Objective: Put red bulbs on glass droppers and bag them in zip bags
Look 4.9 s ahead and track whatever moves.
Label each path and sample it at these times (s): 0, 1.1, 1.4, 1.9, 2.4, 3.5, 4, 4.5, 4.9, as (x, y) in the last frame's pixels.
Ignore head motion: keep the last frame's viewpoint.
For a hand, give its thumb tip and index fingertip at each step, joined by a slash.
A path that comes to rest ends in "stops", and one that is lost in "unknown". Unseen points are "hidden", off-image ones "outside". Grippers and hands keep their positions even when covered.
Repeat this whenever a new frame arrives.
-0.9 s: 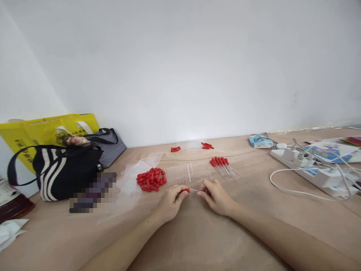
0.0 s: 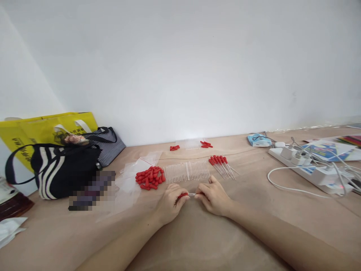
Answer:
red rubber bulb: (183, 195) (208, 162) stops
clear glass dropper tube: (193, 195) (214, 171) hidden hidden hidden (212, 170) stops
clear glass dropper tube: hidden hidden hidden hidden hidden (199, 183) (195, 187) (194, 188) (192, 191)
left hand: (189, 195)/(188, 200) (185, 194)/(187, 186) (186, 196)/(188, 194) (186, 196)/(189, 194) (176, 185)/(177, 183) (182, 192)/(187, 190) (186, 189)/(188, 191) (186, 187)/(190, 187) (186, 191)/(187, 195)
right hand: (197, 194)/(199, 197) (214, 168)/(214, 168) (214, 168)/(211, 168) (209, 165)/(208, 167) (207, 165)/(210, 168) (203, 186)/(200, 186) (201, 190)/(198, 191) (198, 192)/(195, 193) (198, 194)/(194, 196)

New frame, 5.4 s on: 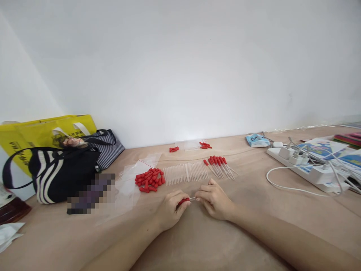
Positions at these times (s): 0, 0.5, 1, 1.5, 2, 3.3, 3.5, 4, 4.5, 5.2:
red rubber bulb: (184, 201) (184, 201) (189, 190) (208, 161) stops
clear glass dropper tube: (194, 199) (194, 198) (199, 191) hidden hidden hidden (215, 169) stops
red rubber bulb: hidden hidden hidden hidden hidden (156, 185) (175, 190) (184, 194) (182, 193) (184, 202)
clear glass dropper tube: hidden hidden hidden hidden hidden (209, 173) (207, 179) (196, 190) (193, 194) (195, 199)
left hand: (189, 201)/(190, 205) (191, 201)/(190, 204) (185, 194)/(187, 182) (185, 196)/(187, 186) (186, 197)/(187, 192) (157, 185)/(157, 189) (174, 190)/(177, 191) (187, 195)/(189, 198) (187, 194)/(188, 196) (189, 201)/(190, 205)
right hand: (199, 198)/(195, 201) (197, 198)/(195, 205) (204, 193)/(201, 195) (211, 166)/(212, 169) (209, 166)/(213, 167) (208, 173)/(208, 176) (210, 181)/(206, 181) (204, 193)/(203, 196) (202, 199)/(201, 201) (202, 199)/(201, 203)

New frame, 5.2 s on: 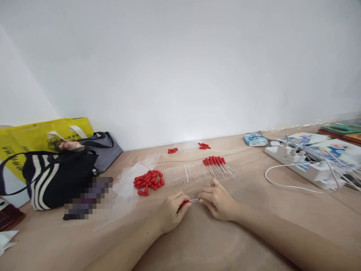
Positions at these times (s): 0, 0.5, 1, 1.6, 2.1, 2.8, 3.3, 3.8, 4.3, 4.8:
red rubber bulb: (184, 203) (184, 197) (200, 168) (207, 159) hidden hidden hidden hidden hidden hidden
clear glass dropper tube: (195, 200) (194, 195) (208, 175) hidden hidden hidden hidden hidden hidden hidden
red rubber bulb: (143, 193) (143, 193) (143, 193) (143, 193) (143, 193) (142, 192) (140, 197) (186, 196) (185, 192) (184, 192)
clear glass dropper tube: hidden hidden hidden hidden hidden (204, 171) (205, 179) (197, 186) (196, 189) (194, 195)
left hand: (189, 203)/(190, 207) (188, 199)/(190, 200) (186, 202)/(189, 197) (186, 202)/(190, 200) (186, 204)/(190, 201) (140, 195)/(140, 194) (137, 198)/(139, 197) (190, 200)/(187, 199) (188, 196)/(190, 195) (187, 193)/(189, 197)
right hand: (203, 200)/(201, 204) (200, 195)/(198, 200) (211, 177)/(209, 177) (211, 164)/(212, 166) (204, 169)/(207, 172) (206, 172)/(209, 177) (206, 181)/(210, 185) (205, 190)/(199, 190) (203, 194)/(199, 195) (199, 202)/(199, 205)

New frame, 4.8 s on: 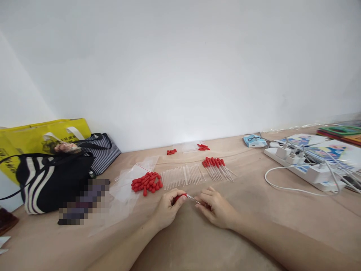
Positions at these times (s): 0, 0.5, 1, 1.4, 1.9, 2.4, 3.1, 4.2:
red rubber bulb: (182, 196) (184, 205) (184, 203) (200, 169) (207, 161) hidden hidden hidden
clear glass dropper tube: (193, 199) (195, 204) (193, 202) (209, 176) (213, 170) hidden hidden hidden
left hand: (186, 196)/(188, 200) (190, 205)/(190, 212) (189, 203)/(191, 209) (182, 202)/(185, 195) (184, 203)/(187, 203) (184, 203)/(188, 202) (184, 204)/(188, 203) (155, 180)/(153, 183)
right hand: (198, 206)/(198, 209) (201, 203)/(198, 208) (197, 204)/(196, 206) (212, 180)/(209, 180) (215, 167)/(214, 166) (212, 167)/(212, 171) (204, 171)/(206, 176) (199, 200)/(202, 197)

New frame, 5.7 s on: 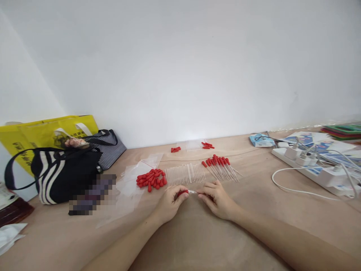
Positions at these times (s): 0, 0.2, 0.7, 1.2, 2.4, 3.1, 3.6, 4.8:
red rubber bulb: (183, 192) (183, 195) (186, 201) (186, 196) (203, 164) stops
clear glass dropper tube: (194, 192) (194, 195) (196, 199) (195, 197) hidden hidden (209, 173) (209, 173)
clear glass dropper tube: hidden hidden hidden hidden hidden (198, 179) (200, 195) (200, 193)
left hand: (188, 194)/(189, 196) (188, 196)/(188, 198) (192, 201)/(192, 205) (191, 198)/(191, 202) (184, 198)/(185, 201) (183, 198)/(183, 201) (167, 182)/(164, 182) (187, 194)/(190, 196)
right hand: (201, 196)/(195, 197) (200, 199)/(196, 200) (202, 199)/(198, 202) (198, 200)/(197, 202) (205, 168)/(207, 173) (203, 181)/(204, 181) (207, 196)/(210, 195) (206, 192)/(208, 194)

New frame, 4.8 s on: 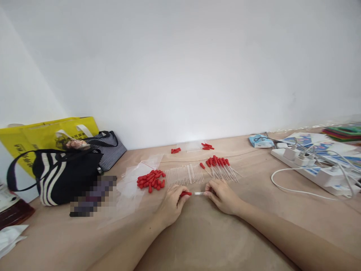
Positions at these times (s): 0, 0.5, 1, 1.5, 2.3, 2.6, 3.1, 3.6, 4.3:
red rubber bulb: (187, 193) (188, 193) (188, 200) (189, 201) (212, 160) hidden hidden hidden hidden
clear glass dropper tube: (200, 193) (198, 192) (197, 200) (197, 201) (217, 168) hidden hidden hidden hidden
clear glass dropper tube: hidden hidden hidden hidden hidden hidden hidden (200, 175) (203, 188)
left hand: (188, 195)/(190, 196) (190, 195)/(192, 198) (192, 201)/(193, 207) (193, 200)/(193, 206) (187, 200)/(189, 199) (187, 200)/(189, 200) (188, 200)/(189, 200) (188, 200)/(190, 200) (164, 184)/(164, 185)
right hand: (206, 192)/(208, 195) (202, 194)/(204, 197) (204, 199)/(207, 205) (202, 199)/(203, 204) (215, 165)/(216, 165) (208, 167)/(212, 171) (209, 167)/(213, 172) (201, 169)/(204, 171) (207, 190)/(211, 192)

